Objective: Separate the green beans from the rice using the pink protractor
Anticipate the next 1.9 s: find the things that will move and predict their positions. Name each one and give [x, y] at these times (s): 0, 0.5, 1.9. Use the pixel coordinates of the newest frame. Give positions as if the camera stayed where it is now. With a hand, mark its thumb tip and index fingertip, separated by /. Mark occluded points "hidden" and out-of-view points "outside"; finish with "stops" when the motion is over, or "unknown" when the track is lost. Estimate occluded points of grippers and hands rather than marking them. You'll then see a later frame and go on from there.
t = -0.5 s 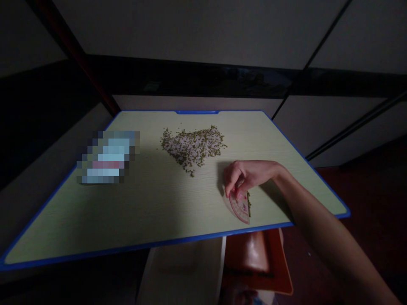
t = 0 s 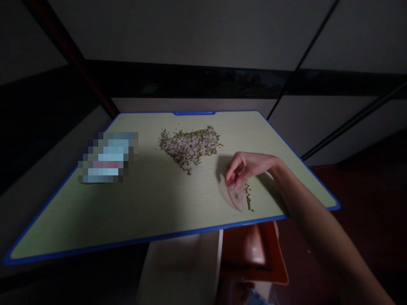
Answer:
pink protractor: [236, 193] [243, 170] [251, 204]
small bunch of green beans: [249, 197] [249, 197] [253, 220]
right hand: [236, 191]/[226, 185] [245, 170]/[241, 164] [254, 204]/[247, 195]

